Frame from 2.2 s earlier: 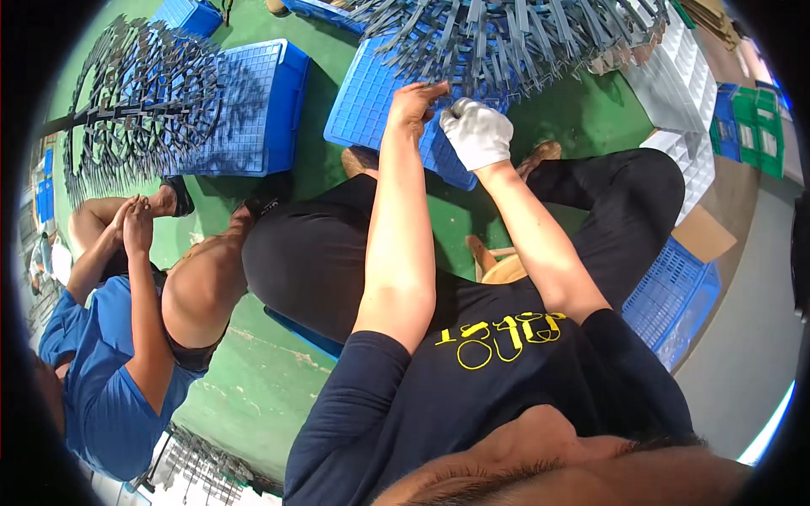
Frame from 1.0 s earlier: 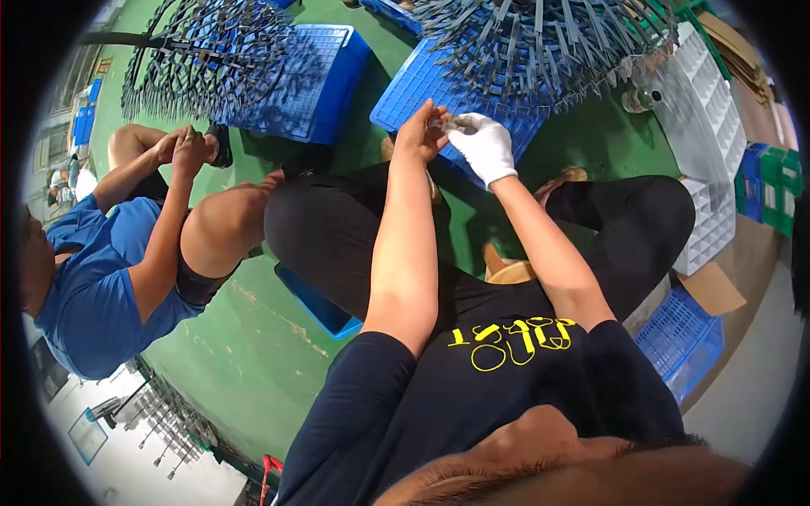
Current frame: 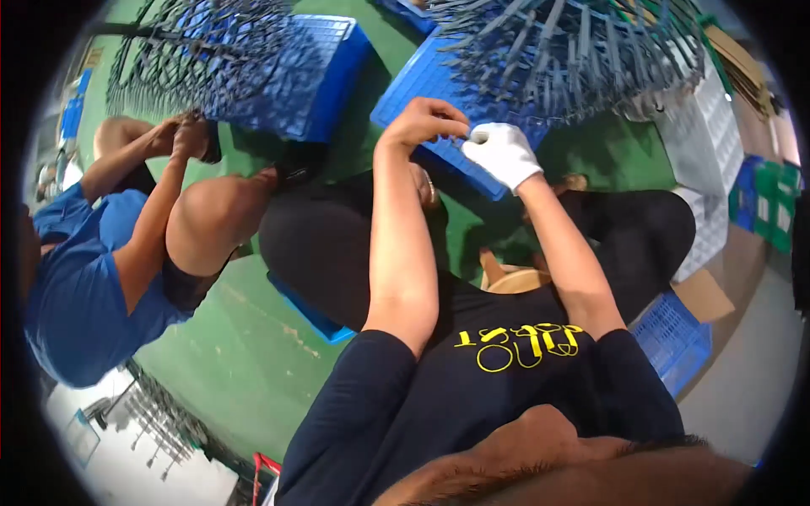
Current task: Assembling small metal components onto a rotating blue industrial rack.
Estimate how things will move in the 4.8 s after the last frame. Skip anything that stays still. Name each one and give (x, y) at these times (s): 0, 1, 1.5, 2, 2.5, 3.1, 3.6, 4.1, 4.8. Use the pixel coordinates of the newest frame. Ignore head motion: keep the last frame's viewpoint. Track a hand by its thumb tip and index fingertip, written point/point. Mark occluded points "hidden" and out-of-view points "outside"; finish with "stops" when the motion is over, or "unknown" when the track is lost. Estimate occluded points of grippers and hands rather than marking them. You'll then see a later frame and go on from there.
small metal hook tool: (473, 137) (479, 114) (480, 108) (474, 104) hidden hidden hidden hidden hidden
first handful of small metal parts: (443, 125) (451, 107) (459, 107) (460, 104) (462, 104) (466, 104) hidden hidden hidden
left hand: (462, 132)/(462, 128) (484, 86)/(477, 95) (486, 87)/(476, 90) (485, 84)/(478, 90) (485, 82)/(479, 88) stops
right hand: (468, 145)/(471, 143) (473, 117)/(481, 127) (474, 111)/(484, 122) (475, 109)/(483, 122) stops

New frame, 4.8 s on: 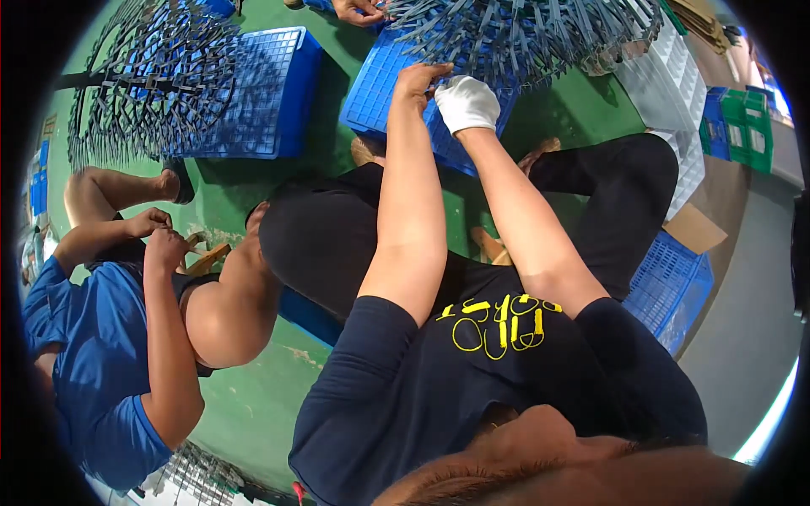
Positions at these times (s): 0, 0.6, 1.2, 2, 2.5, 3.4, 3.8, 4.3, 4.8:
round blue-grey pronged rack: (521, 29) (519, 28) (519, 28) (519, 28) (523, 13) stops
small metal hook tool: hidden (446, 120) (427, 107) (422, 99) (421, 103) (515, 118) hidden hidden hidden
first handful of small metal parts: hidden (414, 100) (410, 99) (408, 96) (398, 104) (485, 139) (468, 137) (469, 154) hidden
left hand: (450, 67)/(446, 70) (429, 64)/(431, 76) (425, 62)/(426, 73) (418, 65)/(422, 74) (403, 71)/(411, 79) (491, 119)/(494, 116) (468, 111)/(470, 111) (464, 130)/(461, 124) (485, 164)/(483, 165)

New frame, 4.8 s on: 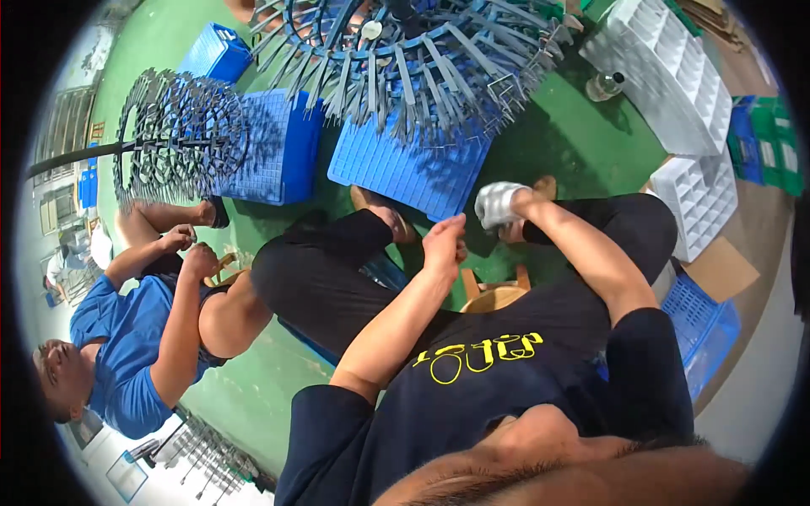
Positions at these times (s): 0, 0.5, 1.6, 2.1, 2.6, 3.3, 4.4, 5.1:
round blue-grey pronged rack: (411, 51) (411, 51) (404, 56) (404, 56) (404, 54) (396, 58) (412, 58) (415, 58)
small metal hook tool: hidden (487, 184) (483, 148) (481, 145) (480, 143) (477, 141) (462, 151) (462, 147)
left hand: (454, 215)/(457, 215) (467, 183)/(469, 185) (453, 116)/(454, 122) (453, 114)/(456, 122) (454, 113)/(458, 120) (444, 120)/(453, 124) (440, 130)/(447, 135) (442, 122)/(448, 124)
right hand: (502, 225)/(500, 225) (487, 187)/(495, 180) (485, 145)/(487, 146) (483, 142)/(487, 146) (484, 139)/(487, 143) (480, 142)/(486, 143) (468, 155)/(477, 157) (469, 146)/(477, 152)

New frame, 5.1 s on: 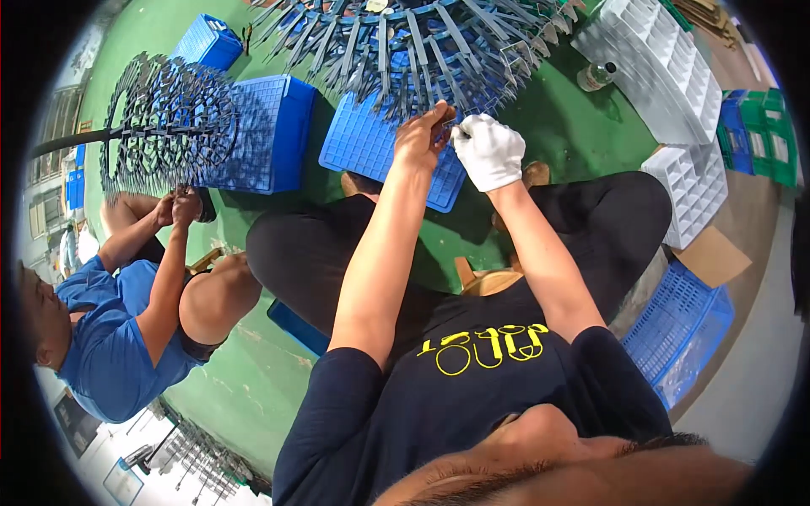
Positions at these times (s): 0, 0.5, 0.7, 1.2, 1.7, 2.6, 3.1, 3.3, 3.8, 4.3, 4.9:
left hand: (437, 105)/(442, 108) (439, 103)/(445, 108) (439, 101)/(447, 108) (440, 100)/(446, 106) (441, 101)/(447, 106) (424, 157)/(423, 148) (339, 284)/(344, 286) (372, 258)/(367, 267) (378, 253)/(377, 257) (373, 264)/(367, 256) (331, 321)/(330, 311)
right hand: (464, 128)/(472, 134) (464, 126)/(472, 134) (462, 124)/(471, 131) (463, 126)/(469, 130) (462, 121)/(465, 124) (470, 121)/(482, 120) (467, 164)/(476, 163) (471, 181)/(479, 179) (454, 205)/(461, 202) (457, 206)/(465, 203) (459, 199)/(463, 193)

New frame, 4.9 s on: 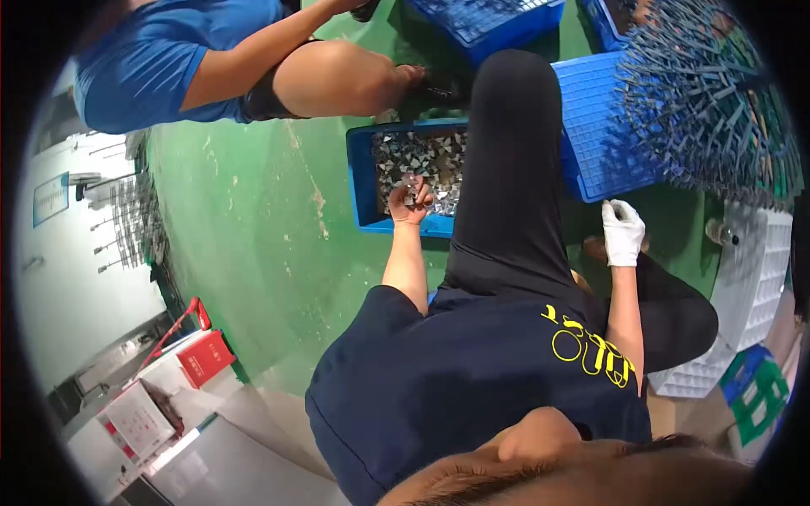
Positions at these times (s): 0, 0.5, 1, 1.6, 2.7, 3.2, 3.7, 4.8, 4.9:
small metal hook tool: hidden hidden hidden (661, 231) (662, 224) (647, 223) (663, 220) (639, 157) (641, 158)
second handful of small metal parts: (413, 195) (395, 183) (371, 167) (631, 193) (631, 197) (626, 193) (623, 204) (609, 128) (612, 128)
left hand: (401, 187)/(409, 179) (380, 177)/(388, 171) (349, 154)/(354, 141) (645, 163)/(655, 171) (646, 176)/(655, 183) (642, 171)/(652, 176) (643, 183)/(645, 194) (635, 126)/(629, 129) (640, 127)/(633, 129)
right hand: (605, 205)/(609, 205) (605, 204)/(609, 203) (614, 197)/(617, 195) (647, 230)/(656, 218) (650, 225)/(655, 210) (642, 224)/(645, 213) (652, 218)/(649, 206) (639, 166)/(639, 178) (641, 165)/(641, 176)

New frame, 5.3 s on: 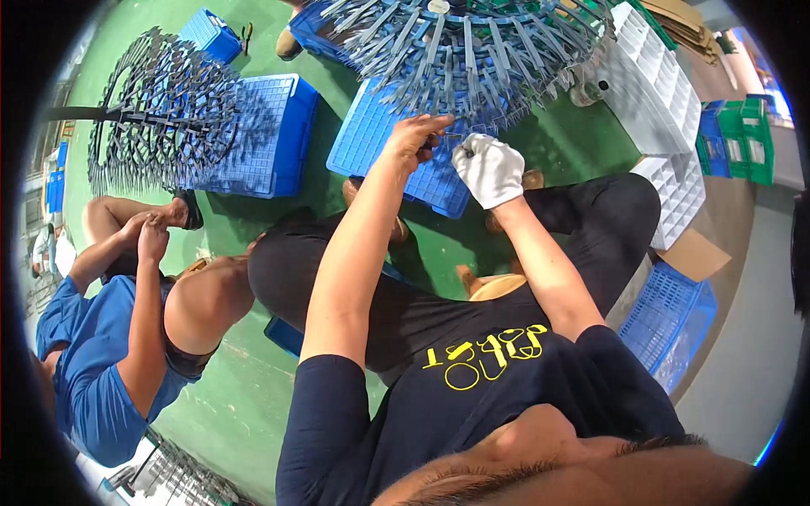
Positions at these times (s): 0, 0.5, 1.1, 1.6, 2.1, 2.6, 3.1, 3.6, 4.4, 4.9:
small metal hook tool: (461, 144) (461, 143) (458, 139) (456, 153) (443, 157) (427, 157) (430, 159) (434, 140) stops
second handful of small metal parts: (425, 148) (429, 144) (429, 143) (419, 157) (420, 169) (416, 168) (402, 166) (405, 141) (410, 135) (410, 135)
left hand: (448, 118)/(442, 123) (452, 117)/(441, 122) (452, 114)/(436, 121) (419, 119)/(435, 140) (428, 124)/(442, 149) (434, 130)/(441, 145) (423, 140)/(424, 148) (426, 123)/(425, 129) (430, 113)/(419, 114) (431, 114)/(419, 116)
right hand: (463, 148)/(471, 152) (465, 143)/(472, 148) (463, 138)/(472, 145) (449, 153)/(455, 152) (438, 164)/(444, 155) (432, 159)/(432, 164) (429, 160)/(423, 160) (438, 145)/(433, 143) (441, 140)/(436, 139) (440, 137)/(434, 136)

